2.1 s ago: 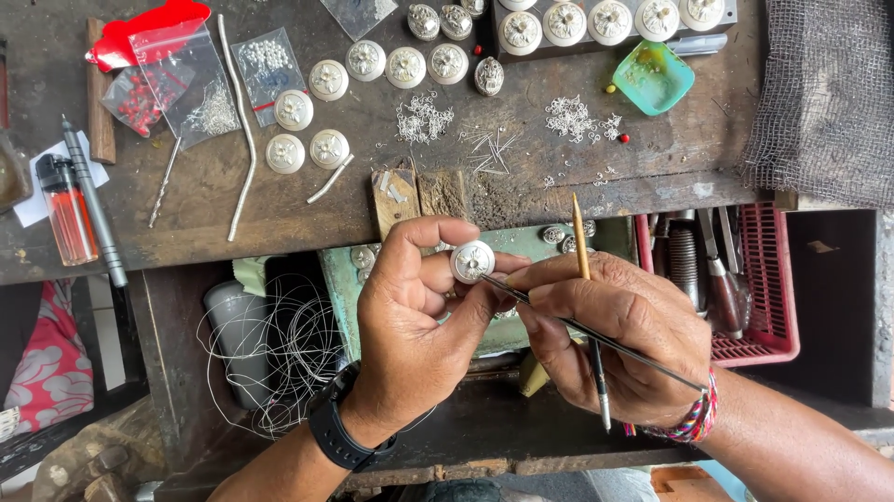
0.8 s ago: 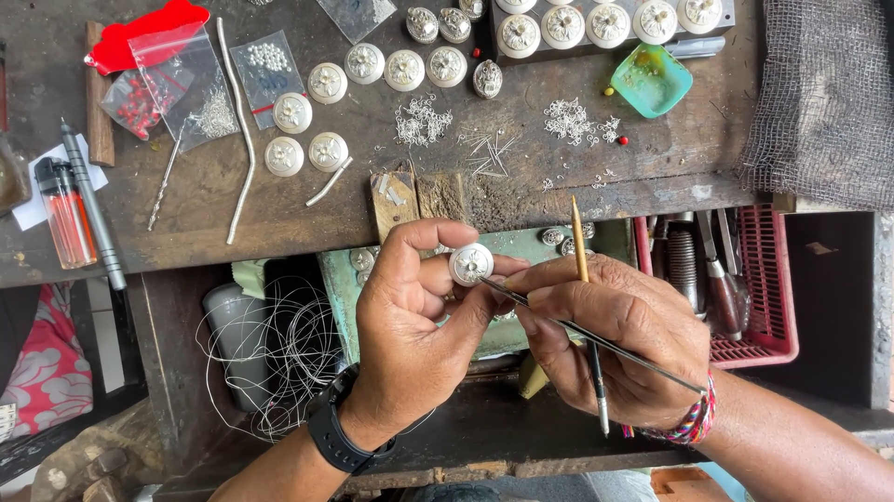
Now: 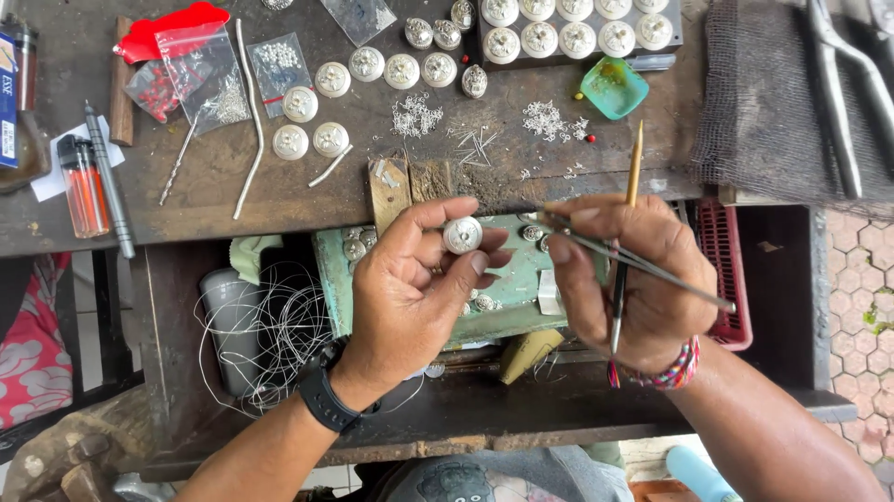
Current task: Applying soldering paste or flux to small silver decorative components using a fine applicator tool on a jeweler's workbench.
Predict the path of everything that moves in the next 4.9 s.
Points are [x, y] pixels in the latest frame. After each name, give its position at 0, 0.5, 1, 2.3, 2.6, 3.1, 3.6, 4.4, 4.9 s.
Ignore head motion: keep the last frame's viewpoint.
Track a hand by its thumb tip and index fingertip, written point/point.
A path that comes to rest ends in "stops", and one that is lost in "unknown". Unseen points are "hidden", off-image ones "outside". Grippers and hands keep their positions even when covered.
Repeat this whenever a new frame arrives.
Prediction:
round domed silver ornament: [462, 234] [470, 249] [487, 251] [478, 218] [471, 227] [472, 230] [470, 240] [477, 217] [456, 203]
metal tweezers: [629, 259] [731, 191] hidden [797, 84] stops
thin wooden-handled applicator brush: [626, 240] [772, 202] outside [711, 97] [731, 94] [707, 73] [700, 73] [760, 79] [591, 248]
left hand: [482, 258]/[476, 211] [486, 272]/[488, 218] [503, 273]/[502, 220] [494, 238]/[477, 203] [486, 247]/[470, 211] [490, 244]/[471, 212] [487, 258]/[467, 221] [493, 238]/[478, 198] [465, 228]/[462, 177]
right hand: [565, 236]/[591, 220] [692, 188]/[725, 167] outside [676, 72]/[683, 71] [699, 66]/[702, 74] [679, 56]/[681, 50] [672, 56]/[675, 46] [724, 69]/[735, 53] [559, 248]/[550, 227]

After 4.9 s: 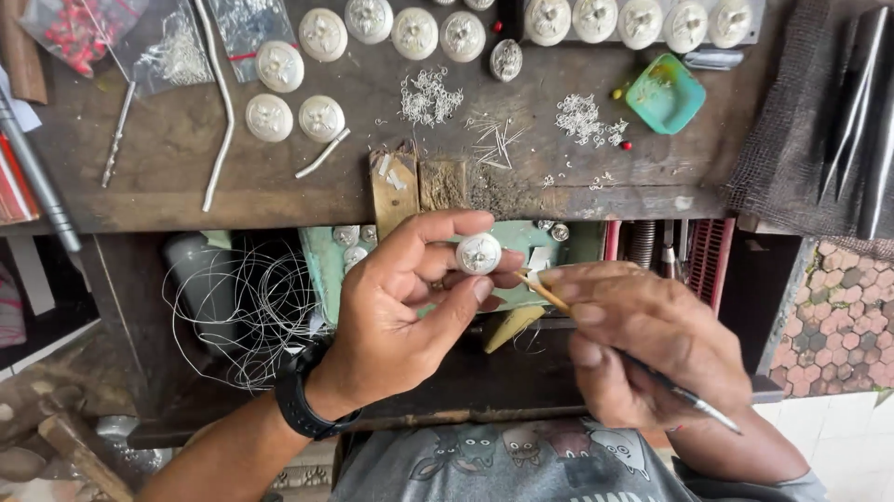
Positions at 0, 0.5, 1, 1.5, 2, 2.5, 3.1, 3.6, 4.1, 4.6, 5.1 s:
round domed silver ornament: [478, 254] [479, 249] [478, 248] [478, 249] [478, 253] [478, 252] [479, 253] [489, 252] [505, 266] [496, 260] [498, 250]
metal tweezers: [852, 132] [852, 132] [852, 132] [852, 132] [852, 132] [852, 132] [852, 132] [852, 132] [852, 132] outside [787, 219]
thin wooden-handled applicator brush: [627, 354] [586, 338] [581, 336] [578, 337] [583, 342] [576, 337] [576, 342] [608, 350] outside outside [808, 184]
left hand: [487, 284]/[488, 224] [485, 279]/[489, 216] [485, 278]/[490, 218] [486, 280]/[487, 218] [485, 285]/[488, 219] [485, 285]/[490, 221] [488, 286]/[487, 220] [500, 286]/[498, 219] [518, 297]/[517, 238] [507, 294]/[503, 235] [510, 284]/[502, 228]
right hand: [592, 341]/[585, 316] [541, 324]/[546, 299] [537, 318]/[538, 299] [534, 324]/[536, 301] [543, 335]/[541, 311] [539, 328]/[536, 315] [537, 334]/[530, 314] [575, 341]/[569, 325] outside outside [798, 198]/[774, 179]

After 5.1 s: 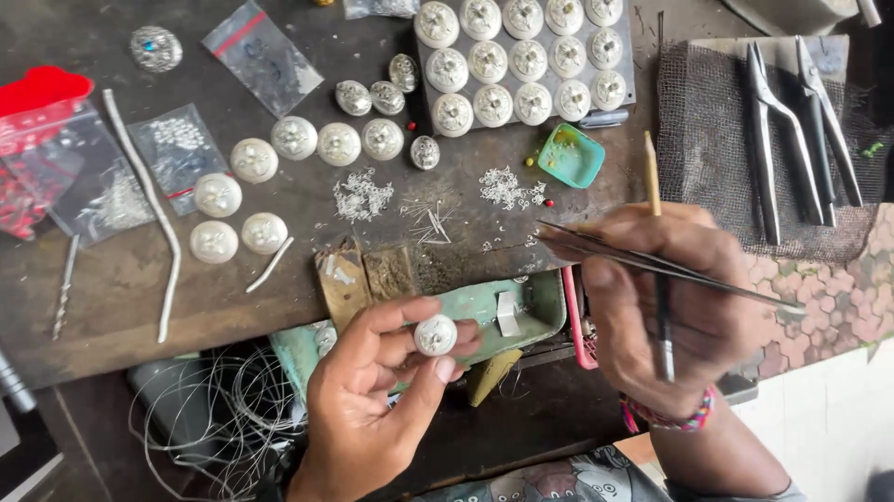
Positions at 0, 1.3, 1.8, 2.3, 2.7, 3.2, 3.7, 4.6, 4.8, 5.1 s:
round domed silver ornament: [436, 335] [442, 326] [443, 327] [432, 328] [418, 335] stops
metal tweezers: [670, 271] [606, 236] [602, 234] [619, 305] [575, 409] [545, 407] [542, 406] [541, 403] stops
thin wooden-handled applicator brush: [659, 258] [607, 223] [604, 223] [606, 286] [561, 370] [531, 374] stops
left hand: [452, 366]/[436, 312] [454, 346]/[443, 302] [458, 345]/[443, 302] [454, 356]/[432, 309] [436, 357]/[413, 317] [438, 359]/[412, 317] [440, 362]/[414, 317] [437, 360]/[417, 313] stops
right hand: [659, 267]/[630, 260] [572, 218]/[576, 214] [575, 216]/[572, 216] [563, 284]/[577, 278] [526, 395]/[493, 367] [496, 394]/[497, 376] [492, 396]/[496, 378] [492, 391]/[495, 375] [492, 392]/[497, 375] [494, 385]/[498, 371]

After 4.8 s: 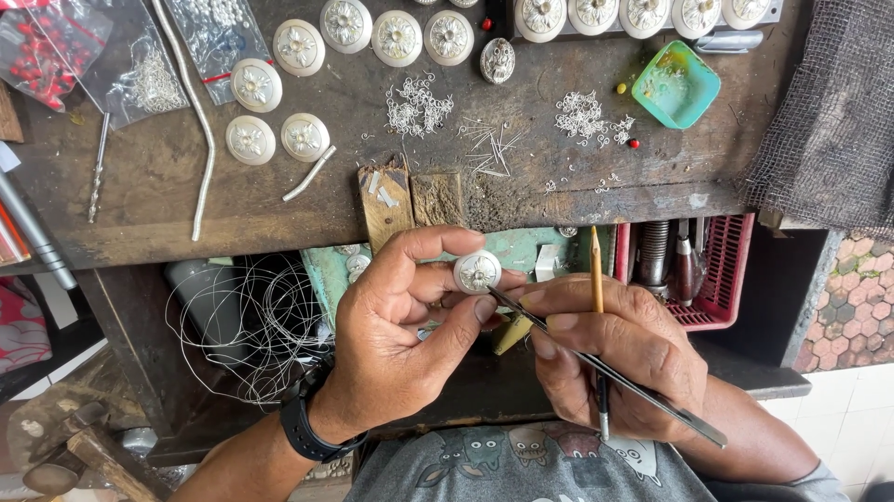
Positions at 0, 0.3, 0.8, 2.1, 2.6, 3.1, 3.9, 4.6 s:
metal tweezers: [606, 368] [609, 364] [632, 322] [612, 277] [613, 280] [614, 278] [620, 280] [685, 219]
thin wooden-handled applicator brush: [599, 333] [600, 329] [622, 312] [610, 288] [609, 290] [610, 288] [619, 292] [689, 212]
right hand: [549, 347]/[557, 329] [551, 339]/[558, 325] [573, 326]/[593, 302] [561, 290]/[578, 271] [562, 291]/[580, 273] [562, 287]/[581, 270] [569, 293]/[588, 274] [626, 200]/[648, 186]

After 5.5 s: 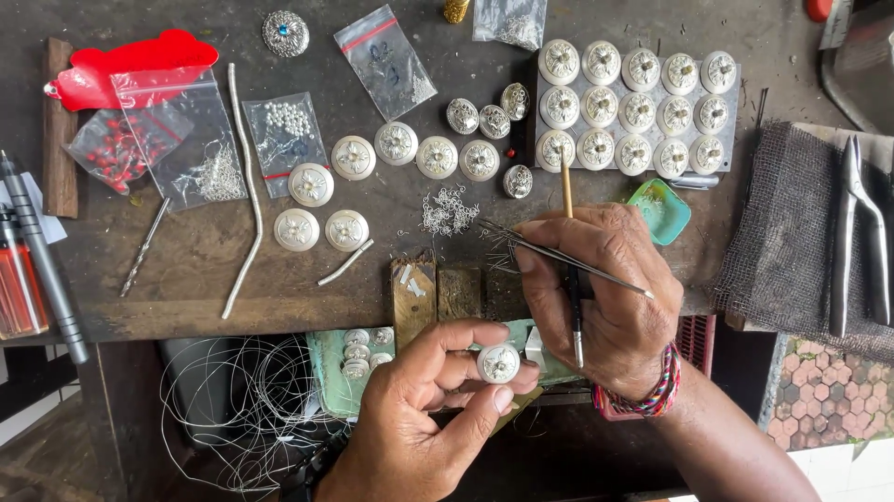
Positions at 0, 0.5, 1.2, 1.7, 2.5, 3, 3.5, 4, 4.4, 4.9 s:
metal tweezers: [566, 258] [557, 255] [618, 285] [586, 248] [628, 284] [641, 468] [620, 460] stops
thin wooden-handled applicator brush: [571, 259] [564, 258] [625, 284] [599, 256] [634, 297] [643, 441] [624, 433] stops
right hand: [528, 248]/[533, 233] [521, 243]/[524, 231] [580, 264]/[585, 256] [558, 239]/[563, 232] [580, 273]/[592, 262] [597, 444]/[606, 427] [577, 438]/[580, 419] stops

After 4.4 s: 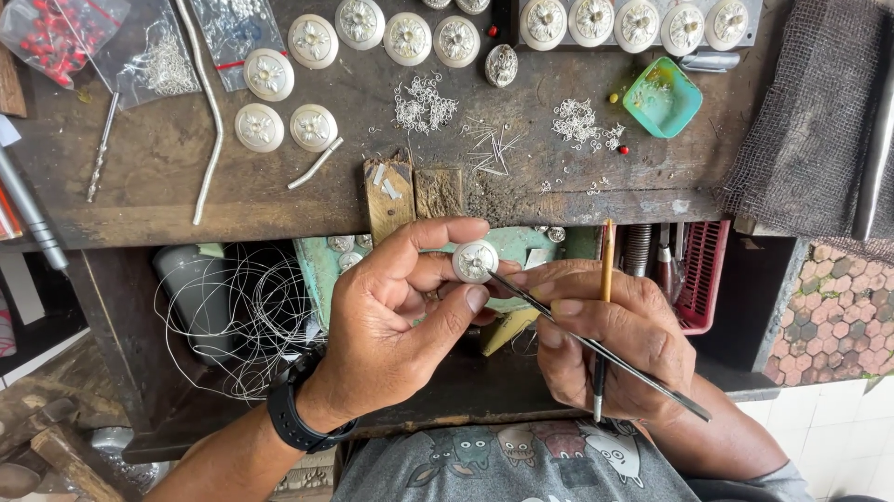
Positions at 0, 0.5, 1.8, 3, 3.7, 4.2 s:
metal tweezers: [599, 347] [597, 346] [596, 345] [602, 348] [601, 248] [599, 250]
thin wooden-handled applicator brush: [603, 321] [601, 321] [600, 320] [604, 321] [610, 263] [606, 263]
right hand: [555, 331]/[560, 315] [556, 330]/[561, 308] [556, 327]/[565, 305] [557, 333]/[564, 314] [570, 265]/[574, 247] [567, 268]/[573, 249]

